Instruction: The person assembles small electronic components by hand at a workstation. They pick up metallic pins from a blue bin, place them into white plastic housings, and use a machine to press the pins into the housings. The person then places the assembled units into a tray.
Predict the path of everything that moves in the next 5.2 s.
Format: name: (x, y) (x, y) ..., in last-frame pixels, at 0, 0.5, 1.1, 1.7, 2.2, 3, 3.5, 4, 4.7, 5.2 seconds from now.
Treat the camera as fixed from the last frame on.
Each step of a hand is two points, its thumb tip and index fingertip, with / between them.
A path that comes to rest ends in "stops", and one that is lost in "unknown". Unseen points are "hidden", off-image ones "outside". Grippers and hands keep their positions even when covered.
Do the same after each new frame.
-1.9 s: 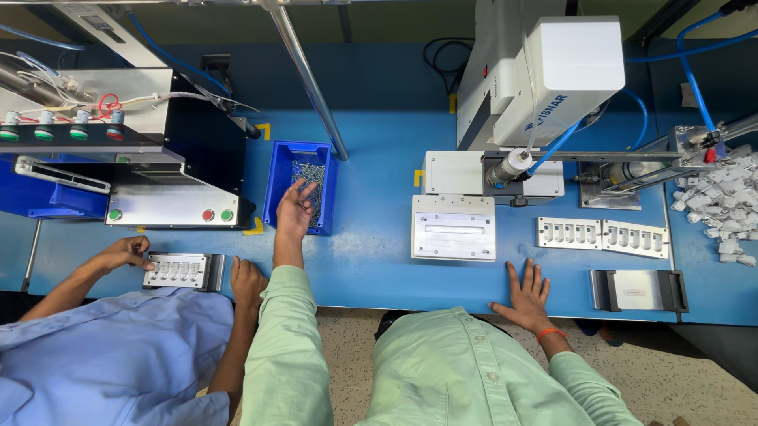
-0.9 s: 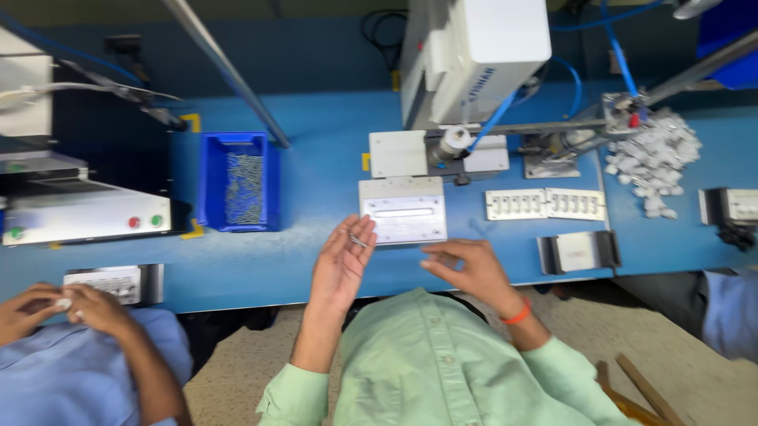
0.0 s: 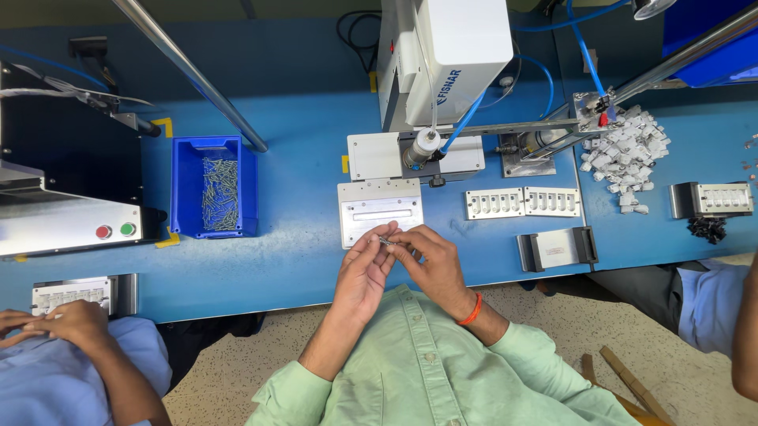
metal five-slot tray loaded with white housings: (722, 198) (722, 198) (722, 198) (553, 244) (515, 238) (374, 223) (383, 220) stops
first bunch of small metal pins: (385, 240) (386, 242) (375, 252) (310, 263) (333, 266) (332, 272) (337, 285) (267, 292) hidden hidden
left hand: (372, 236)/(387, 229) (373, 237)/(384, 235) (367, 241)/(372, 243) (308, 259)/(311, 252) (333, 266)/(335, 255) (329, 274)/(330, 263) (333, 284)/(332, 271) (247, 285)/(262, 292) (228, 212)/(227, 206) (222, 209)/(223, 206)
right hand: (391, 249)/(393, 237) (392, 250)/(394, 243) (373, 261)/(380, 256) (537, 261)/(530, 223) (510, 258)/(495, 214) (370, 245)/(356, 203) (455, 134)/(458, 113) (440, 111)/(441, 92) (415, 285)/(428, 237) (415, 285)/(427, 237)

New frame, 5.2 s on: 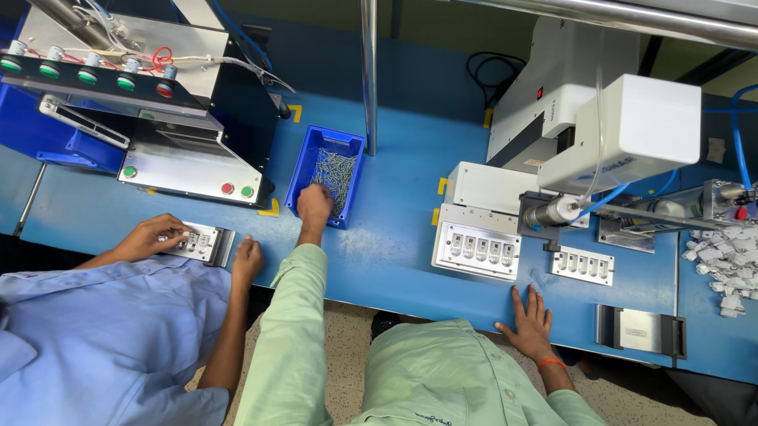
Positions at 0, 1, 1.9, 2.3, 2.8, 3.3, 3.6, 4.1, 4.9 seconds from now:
first bunch of small metal pins: hidden (322, 194) (325, 192) (328, 190) (324, 191) (323, 191) (325, 191) (324, 193) (491, 276)
left hand: (326, 193)/(327, 191) (330, 189)/(331, 187) (326, 188)/(330, 183) (329, 182)/(333, 182) (326, 190)/(331, 179) (333, 178)/(332, 175) (332, 179)/(333, 175) (323, 178)/(324, 172) (480, 276)/(489, 277)
right hand: (486, 320)/(510, 276) (487, 321)/(511, 279) (487, 320)/(511, 280) (487, 319)/(511, 279) (487, 318)/(511, 278) (487, 318)/(511, 278) (487, 318)/(511, 279) (494, 321)/(512, 285) (501, 288)/(506, 278)

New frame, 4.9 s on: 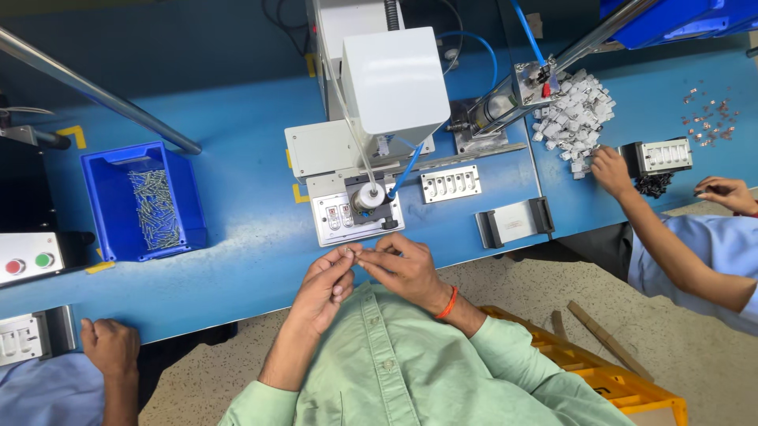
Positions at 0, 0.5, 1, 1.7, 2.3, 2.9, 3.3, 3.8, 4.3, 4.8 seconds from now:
first bunch of small metal pins: (354, 253) (341, 259) (363, 257) (355, 271) (371, 256) (378, 256) (351, 255) (331, 266) (338, 262) (300, 272)
left hand: (347, 255)/(359, 250) (341, 251)/(361, 244) (363, 258)/(371, 262) (360, 273)/(369, 260) (373, 259)/(376, 250) (378, 260)/(374, 249) (350, 257)/(351, 246) (345, 264)/(345, 252) (337, 266)/(338, 250) (310, 271)/(310, 264)
right hand: (362, 265)/(361, 254) (401, 207)/(401, 199) (394, 223)/(395, 214) (392, 207)/(393, 200) (383, 260)/(377, 241) (387, 259)/(388, 250) (393, 205)/(394, 198) (379, 232)/(382, 219) (346, 261)/(342, 251) (324, 227)/(322, 221)

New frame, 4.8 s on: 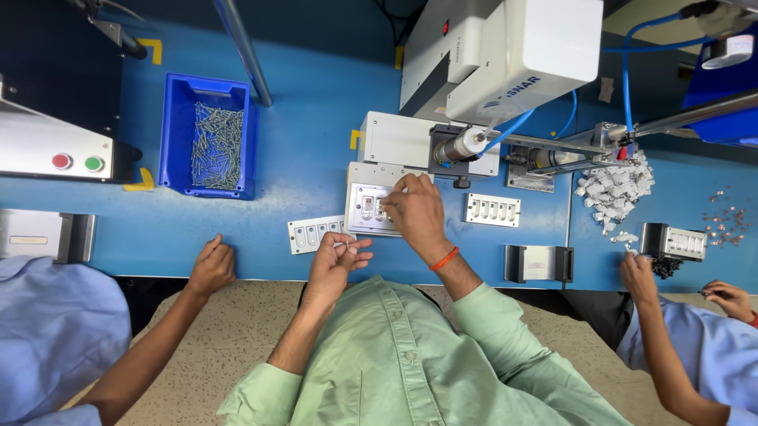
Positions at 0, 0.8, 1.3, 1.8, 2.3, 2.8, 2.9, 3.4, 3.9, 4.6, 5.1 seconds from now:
metal five-slot tray loaded with white housings: (388, 207) (388, 207) (388, 207) (388, 207) (383, 208) (250, 182) (229, 172) (194, 169) (20, 238) stops
metal five-slot tray: (319, 234) (319, 234) (319, 234) (319, 234) (319, 234) (319, 234) (319, 234) (313, 242) (386, 234) (575, 222) (582, 230)
left hand: (354, 247)/(354, 241) (364, 234)/(365, 222) (342, 246)/(346, 239) (342, 245)/(347, 240) (357, 252)/(354, 237) (252, 193)/(254, 182) (227, 178)/(233, 171) (198, 187)/(204, 183) (309, 258)/(305, 250) (273, 236)/(271, 230) (216, 150)/(204, 138)
right hand: (384, 209)/(385, 203) (384, 213)/(384, 204) (377, 203)/(376, 197) (373, 203)/(376, 191) (388, 231)/(381, 184) (345, 279)/(332, 231) (358, 285)/(343, 250) (350, 272)/(340, 247) (396, 234)/(390, 207) (496, 232)/(504, 209) (424, 267)/(448, 225)

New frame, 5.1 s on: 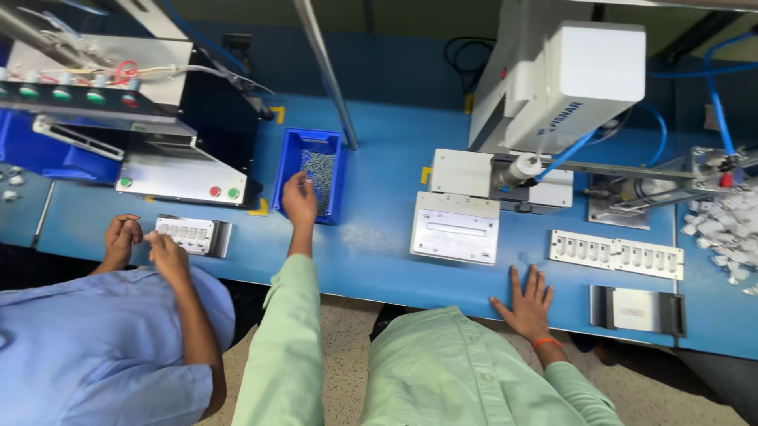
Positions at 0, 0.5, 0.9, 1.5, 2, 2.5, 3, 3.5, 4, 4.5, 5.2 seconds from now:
second bunch of small metal pins: hidden (318, 186) (314, 196) (427, 260) (454, 273) (456, 267) (452, 263) (464, 264) (473, 269) (481, 269) (473, 276)
left hand: (313, 176)/(305, 166) (325, 176)/(326, 170) (307, 182)/(317, 178) (429, 263)/(434, 251) (455, 278)/(453, 266) (451, 270)/(456, 263) (452, 267)/(455, 262) (456, 273)/(455, 258) (464, 272)/(468, 262) (461, 272)/(456, 260) (391, 202)/(388, 197)
right hand: (484, 295)/(511, 257) (485, 293)/(514, 256) (488, 297)/(515, 260) (462, 282)/(461, 267) (461, 280)/(460, 265) (466, 271)/(464, 263) (496, 258)/(485, 260) (464, 272)/(462, 267) (487, 258)/(479, 267) (471, 265)/(466, 267) (491, 258)/(472, 257)

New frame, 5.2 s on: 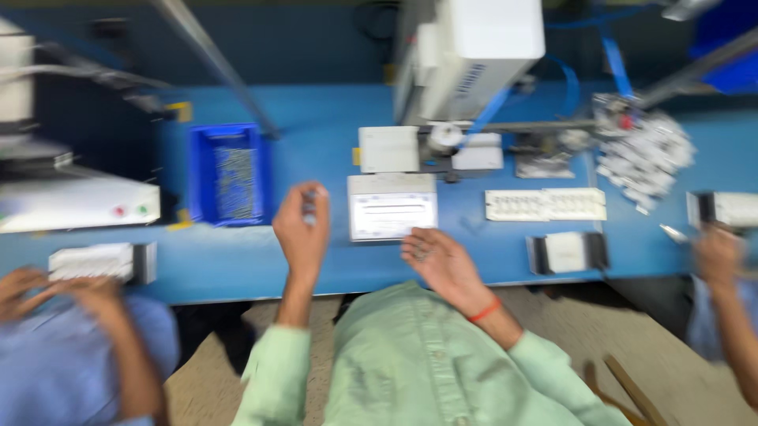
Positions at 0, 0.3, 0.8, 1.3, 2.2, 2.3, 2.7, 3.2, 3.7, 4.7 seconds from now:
second bunch of small metal pins: (420, 251) (453, 256) (454, 260) (445, 258) (426, 248) (424, 246) (421, 232) (381, 238) (337, 270) hidden
left hand: (321, 195)/(317, 191) (235, 186)/(232, 177) (251, 198)/(250, 196) (243, 197)/(241, 194) (372, 228)/(373, 217) (419, 247)/(421, 227) (371, 215)/(393, 205) (366, 222)/(380, 226) (349, 243)/(344, 258) (385, 223)/(385, 223)
right hand: (434, 230)/(416, 232) (457, 232)/(442, 236) (456, 239)/(443, 244) (445, 239)/(433, 243) (443, 224)/(415, 227) (442, 218)/(411, 220) (435, 218)/(405, 208) (459, 223)/(440, 206) (436, 245)/(433, 258) (432, 248)/(428, 261)

